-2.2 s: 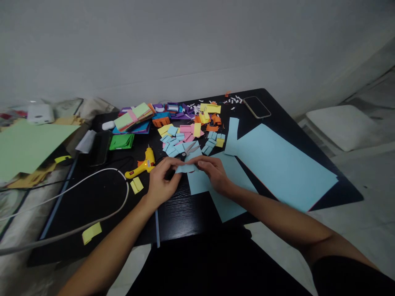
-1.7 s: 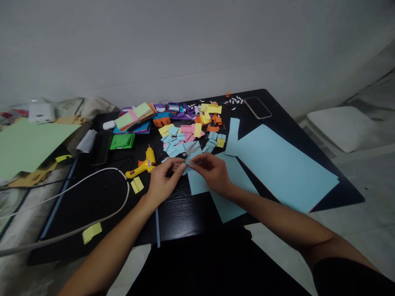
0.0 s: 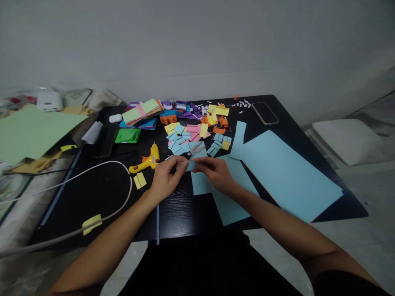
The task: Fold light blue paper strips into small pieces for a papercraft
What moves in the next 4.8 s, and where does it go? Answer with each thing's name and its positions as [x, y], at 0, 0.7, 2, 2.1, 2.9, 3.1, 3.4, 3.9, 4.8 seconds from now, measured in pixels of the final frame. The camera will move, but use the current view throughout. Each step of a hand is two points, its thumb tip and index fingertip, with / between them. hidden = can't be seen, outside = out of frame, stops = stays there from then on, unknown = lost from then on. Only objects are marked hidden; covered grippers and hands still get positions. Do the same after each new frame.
left hand: [187, 163]/[188, 165] [190, 163]/[189, 164] [190, 166]/[190, 165] [190, 166]/[190, 166] [191, 167]/[191, 167] [192, 166]/[190, 167] [191, 165]/[190, 167] [192, 168]/[189, 173] [192, 168]/[189, 173]

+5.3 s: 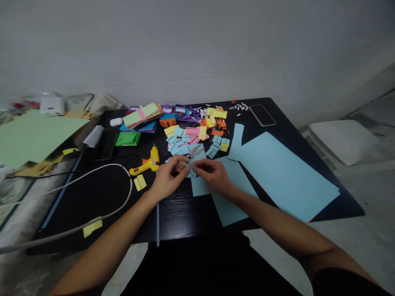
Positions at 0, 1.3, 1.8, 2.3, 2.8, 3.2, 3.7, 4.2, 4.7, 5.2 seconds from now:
left hand: [190, 169]/[189, 162] [190, 167]/[189, 169] [190, 166]/[189, 169] [190, 167]/[189, 170] [191, 167]/[190, 170] [188, 164]/[187, 168] [190, 167]/[186, 169] [187, 167]/[187, 164] [191, 170]/[190, 166] [189, 166]/[189, 167]

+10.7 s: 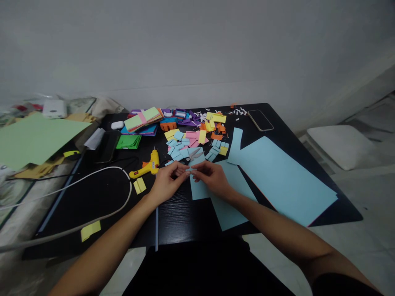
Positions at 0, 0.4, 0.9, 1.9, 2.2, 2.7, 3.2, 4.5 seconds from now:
small light blue paper strip: [191, 170] [191, 170] [190, 169] [190, 168] [188, 171] [188, 170] [192, 166] [197, 161]
yellow hot glue gun: [152, 164] [152, 164] [152, 164] [152, 164] [152, 164] [152, 164] [152, 164] [177, 169]
left hand: [190, 173]/[189, 170] [189, 172]/[188, 170] [190, 171]/[189, 165] [189, 171]/[190, 166] [188, 171]/[186, 168] [188, 171]/[187, 166] [188, 169]/[186, 162] [176, 174]/[176, 171]
right hand: [190, 173]/[191, 169] [190, 172]/[191, 168] [190, 174]/[191, 166] [190, 174]/[191, 166] [189, 172]/[191, 175] [191, 171]/[192, 174] [191, 168]/[196, 165] [198, 164]/[199, 162]

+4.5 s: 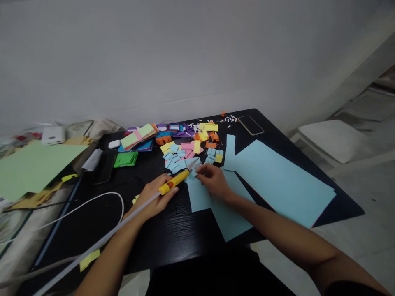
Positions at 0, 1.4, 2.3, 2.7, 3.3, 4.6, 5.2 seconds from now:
small light blue paper strip: [194, 172] [195, 170] [194, 173] [190, 179] [187, 183] [192, 174] [194, 168]
yellow hot glue gun: [173, 183] [173, 181] [153, 175] [151, 176] [151, 176] [154, 176] [175, 183]
left hand: [174, 187]/[174, 185] [174, 186]/[171, 188] [150, 183]/[149, 175] [170, 186]/[175, 174] [186, 185]/[181, 189] [147, 185]/[148, 178] [177, 188]/[172, 190]
right hand: [195, 175]/[196, 173] [197, 173]/[199, 170] [194, 177]/[192, 170] [190, 185]/[190, 175] [187, 188]/[186, 182] [193, 173]/[193, 171] [197, 167]/[195, 165]

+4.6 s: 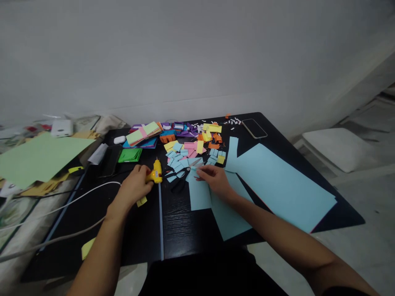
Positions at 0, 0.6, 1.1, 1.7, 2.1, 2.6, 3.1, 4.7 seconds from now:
small light blue paper strip: [194, 173] [196, 168] [196, 170] [193, 169] [196, 169] [197, 171] [188, 182] [188, 183]
yellow hot glue gun: [156, 173] [177, 180] [178, 180] [181, 184] [170, 178] [151, 171] [149, 174] [149, 174]
left hand: [149, 181]/[150, 174] [178, 186]/[173, 187] [179, 186]/[172, 188] [183, 190]/[175, 192] [173, 184]/[167, 185] [148, 179]/[144, 172] [189, 182]/[186, 188] [124, 131]/[122, 135]
right hand: [195, 171]/[195, 170] [199, 166]/[197, 164] [197, 168]/[196, 166] [197, 169]/[194, 166] [202, 163]/[198, 165] [195, 174]/[202, 167] [188, 187]/[193, 179] [199, 171]/[198, 168]

